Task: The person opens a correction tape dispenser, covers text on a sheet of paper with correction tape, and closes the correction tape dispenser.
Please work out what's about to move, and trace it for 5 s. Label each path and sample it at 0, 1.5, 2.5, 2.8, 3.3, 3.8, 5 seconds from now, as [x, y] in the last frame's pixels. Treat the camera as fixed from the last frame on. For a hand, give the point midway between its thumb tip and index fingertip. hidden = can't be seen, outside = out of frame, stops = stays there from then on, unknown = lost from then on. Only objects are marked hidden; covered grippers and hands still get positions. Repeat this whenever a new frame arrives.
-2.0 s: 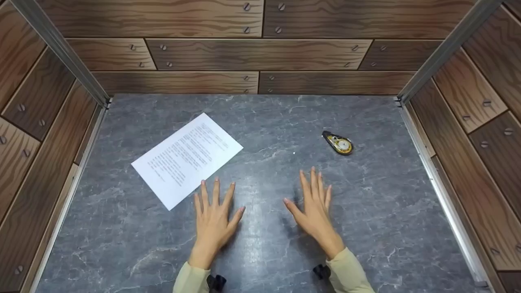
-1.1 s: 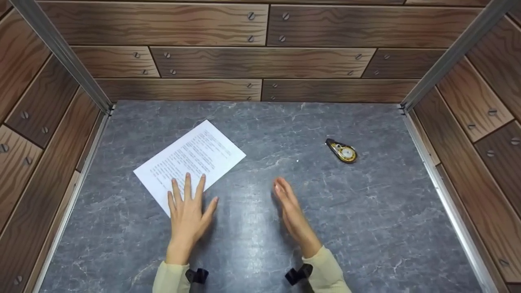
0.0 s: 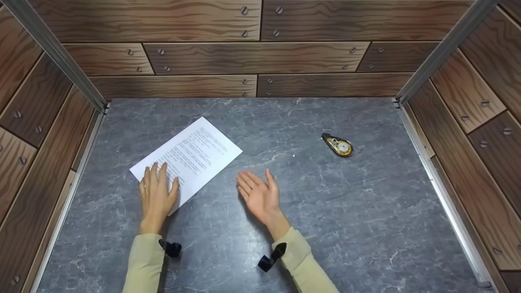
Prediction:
white printed sheet of paper: [186, 164] [190, 166] [196, 167] [202, 164] [203, 169] [209, 163] [248, 155]
left hand: [181, 174] [161, 172] [172, 185] [174, 188] [177, 194] [182, 196] [222, 197]
right hand: [264, 174] [243, 174] [232, 179] [227, 182] [233, 184] [246, 182] [291, 177]

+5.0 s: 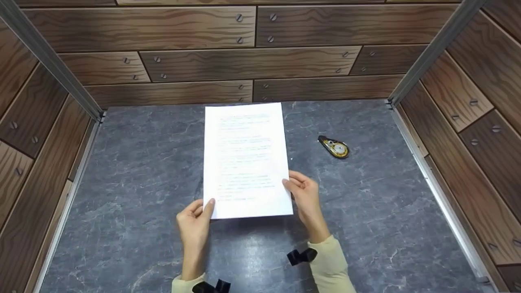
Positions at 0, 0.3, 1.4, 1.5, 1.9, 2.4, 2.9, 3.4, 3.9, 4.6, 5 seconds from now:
white printed sheet of paper: [247, 160] [256, 163] [264, 185] [264, 186] [264, 190] stops
left hand: [222, 201] [233, 207] [246, 223] [246, 223] [247, 225] [243, 222] [244, 223] [249, 222] stops
right hand: [290, 179] [300, 184] [305, 200] [305, 201] [303, 203] [303, 204] [302, 203] [302, 202] [299, 203] [325, 175] [339, 161]

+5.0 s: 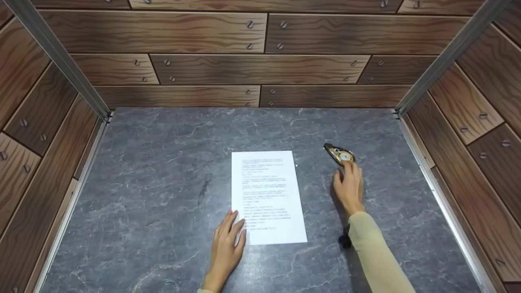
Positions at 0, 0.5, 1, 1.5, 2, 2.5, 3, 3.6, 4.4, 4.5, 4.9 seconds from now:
yellow and black correction tape dispenser: [342, 155] [342, 155] [339, 154] [339, 152] [342, 147] [332, 151] [314, 174] [300, 203] [299, 208] stops
small black dispenser cap: [327, 146] [327, 146] [328, 145] [329, 143] [329, 136] [317, 138] [296, 158] [281, 186] [281, 189] [282, 188] [273, 186]
left hand: [253, 227] [253, 227] [252, 227] [252, 227] [252, 226] [248, 209] [263, 187] [286, 182] [288, 185] [288, 185] [277, 181]
right hand: [345, 169] [344, 160] [345, 156] [345, 155] [345, 150] [334, 155] [315, 177] [299, 204] [300, 209] stops

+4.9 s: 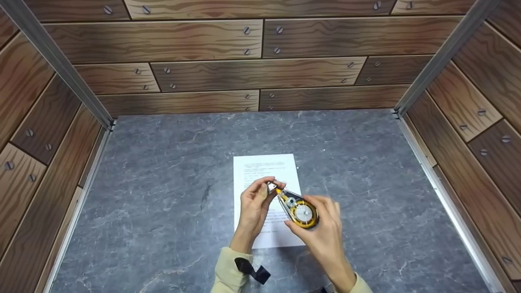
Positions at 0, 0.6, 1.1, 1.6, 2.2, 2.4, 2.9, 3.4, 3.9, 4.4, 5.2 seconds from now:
yellow and black correction tape dispenser: [300, 209] [300, 209] [303, 208] [303, 207] [302, 208] [301, 207] [298, 200] [290, 202] [282, 212] [281, 211] [278, 214]
small black dispenser cap: [272, 186] [260, 182] hidden hidden [214, 188] [207, 193] stops
left hand: [278, 183] [266, 180] [236, 179] [226, 189] [226, 191] [227, 188] [238, 180] [264, 197] [274, 203] [273, 204] [277, 216]
right hand: [301, 212] [302, 211] [304, 210] [306, 210] [305, 210] [304, 209] [302, 203] [296, 204] [289, 214] [290, 212] [296, 210]

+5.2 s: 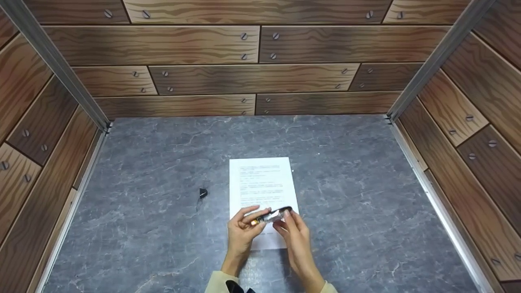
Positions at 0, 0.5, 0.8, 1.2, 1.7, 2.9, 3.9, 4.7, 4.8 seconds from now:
yellow and black correction tape dispenser: [273, 216] [275, 219] [279, 208] [283, 199] [283, 203] [276, 206] stops
left hand: [272, 217] [273, 220] [268, 216] [269, 230] [275, 241] [275, 241] unknown
right hand: [291, 211] [291, 215] [295, 206] [300, 197] [300, 197] [283, 202] [276, 202] [279, 201] [280, 201]

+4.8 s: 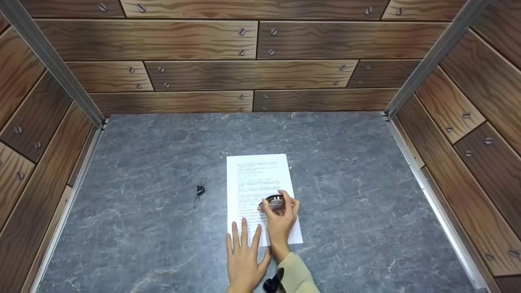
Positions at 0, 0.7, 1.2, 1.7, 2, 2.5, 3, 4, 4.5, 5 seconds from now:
yellow and black correction tape dispenser: [274, 203] [278, 202] [282, 202] [282, 203] [283, 202] [286, 202] [286, 202] [285, 207] stops
right hand: [278, 198] [282, 198] [286, 198] [287, 198] [288, 199] [294, 196] [294, 196] [291, 202] stops

